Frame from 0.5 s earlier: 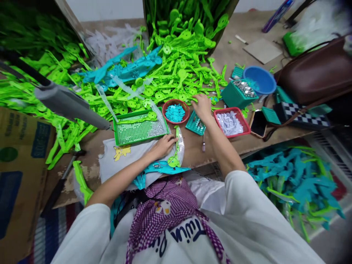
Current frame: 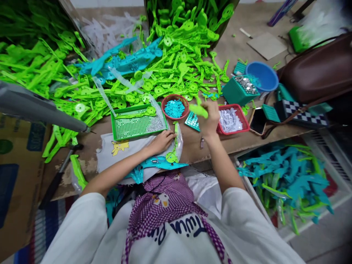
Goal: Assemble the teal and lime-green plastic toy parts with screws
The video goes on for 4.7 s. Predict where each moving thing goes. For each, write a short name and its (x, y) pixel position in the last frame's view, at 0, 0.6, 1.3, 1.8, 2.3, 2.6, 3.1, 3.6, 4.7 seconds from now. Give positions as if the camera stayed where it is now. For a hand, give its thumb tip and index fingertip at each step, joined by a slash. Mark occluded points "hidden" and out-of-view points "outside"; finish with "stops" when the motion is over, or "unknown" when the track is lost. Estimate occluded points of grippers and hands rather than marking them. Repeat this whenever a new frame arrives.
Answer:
teal toy bow body with green arms: (137, 172) (137, 172) (137, 172) (137, 172) (137, 172) (137, 172) (137, 172) (129, 174) (131, 176)
lime-green arm cover with round end: (198, 109) (182, 146) (178, 147) (178, 146) (174, 147) (175, 149) (175, 148) stops
left hand: (173, 139)/(177, 136) (179, 159)/(179, 151) (179, 158)/(177, 152) (175, 155)/(176, 152) (179, 147)/(175, 142) (176, 155)/(175, 145) (174, 154)/(173, 152) (173, 154)/(170, 155) (164, 161)/(165, 162)
right hand: (198, 107)/(196, 104) (182, 147)/(177, 140) (179, 137)/(175, 129) (175, 132)/(173, 129) (175, 132)/(172, 126) (175, 132)/(173, 126) (176, 128)/(173, 122) (176, 143)/(172, 136) (174, 161)/(169, 157)

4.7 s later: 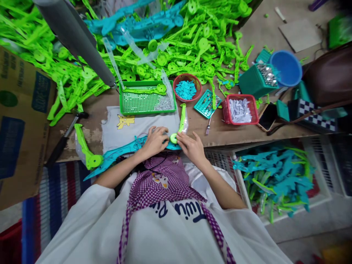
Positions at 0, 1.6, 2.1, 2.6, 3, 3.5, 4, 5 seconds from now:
gray electric screwdriver: (77, 38) (116, 55) (147, 65) (151, 61) (215, 71) (210, 78) (203, 80) (172, 64)
teal toy bow body with green arms: (138, 145) (131, 147) (132, 146) (133, 145) (134, 143) stops
lime-green arm cover with round end: (180, 128) (181, 120) (181, 118) (181, 118) (180, 128) (180, 128) (180, 128) (178, 134)
left hand: (168, 141)/(168, 143) (172, 138)/(171, 135) (172, 139)/(171, 137) (173, 138)/(172, 138) (174, 137)/(174, 137) stops
right hand: (178, 142)/(173, 138) (83, 54)/(98, 69) (126, 63)/(131, 74) (134, 55)/(132, 64) (203, 74)/(189, 76) (205, 79)/(193, 81) (198, 78)/(190, 85) (157, 64)/(154, 70)

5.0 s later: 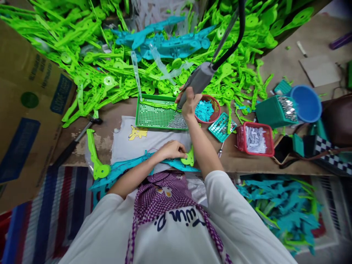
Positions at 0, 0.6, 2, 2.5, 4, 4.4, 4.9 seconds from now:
gray electric screwdriver: (195, 84) (197, 84) (239, 141) (202, 85) (253, 175) (246, 180) (238, 178)
lime-green arm cover with round end: (190, 154) (190, 154) (198, 150) (194, 155) (196, 151) (200, 157) (200, 159)
right hand: (184, 85)/(177, 88) (190, 88)/(178, 88) (226, 145)/(208, 137) (203, 97)/(186, 97) (243, 178)/(214, 148) (229, 174)/(207, 151) (218, 174)/(200, 156)

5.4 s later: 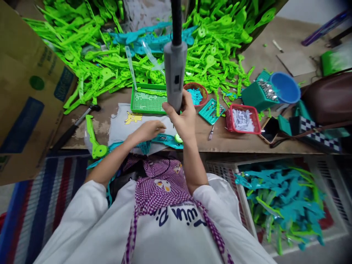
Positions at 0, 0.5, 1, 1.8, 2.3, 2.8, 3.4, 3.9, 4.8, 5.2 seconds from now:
gray electric screwdriver: (175, 76) (170, 71) (87, 42) stops
right hand: (163, 105)/(171, 88) (164, 114)/(172, 96) (149, 144)/(148, 140) (151, 153)/(150, 152) (148, 151)/(147, 150) (151, 139)/(152, 138) (155, 135)/(157, 137) (152, 131)/(155, 133) (151, 134)/(151, 133) (153, 154)/(148, 150)

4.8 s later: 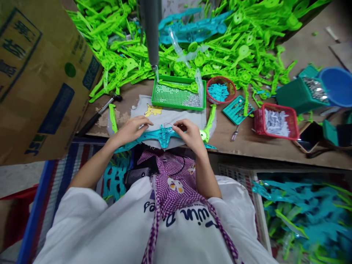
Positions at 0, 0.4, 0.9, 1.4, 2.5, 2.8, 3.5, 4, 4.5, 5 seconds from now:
left hand: (149, 125)/(154, 125) (178, 128)/(177, 123) (178, 130)/(176, 130) (172, 132)/(171, 130) (166, 140)/(171, 141) (168, 137)/(170, 139) (167, 133)/(168, 134) (172, 132)/(170, 134) (170, 130)/(170, 131) (169, 130)/(170, 132)
right hand: (172, 127)/(172, 127) (172, 148)/(167, 143) (171, 149)/(167, 146) (180, 133)/(177, 130) (167, 122)/(166, 119) (163, 116)/(162, 118) (171, 127)/(171, 126) (180, 121)/(178, 122) (170, 128)/(172, 129) (172, 131)/(168, 131)

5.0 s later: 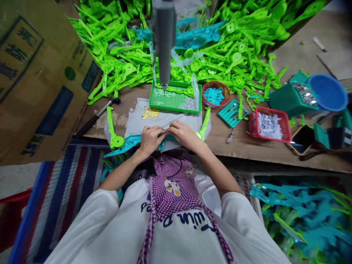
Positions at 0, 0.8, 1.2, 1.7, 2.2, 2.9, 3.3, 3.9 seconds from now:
left hand: (166, 133)/(167, 134) (165, 144)/(166, 135) (164, 143)/(167, 136) (163, 143)/(166, 139) (166, 134)/(169, 132) (164, 136)/(170, 137) stops
right hand: (168, 133)/(165, 133) (165, 130)/(164, 131) (165, 132)/(165, 132) (166, 133)/(164, 132) (168, 134)/(167, 132) (186, 126)/(185, 124) (180, 139)/(179, 139) (180, 141)/(177, 137)

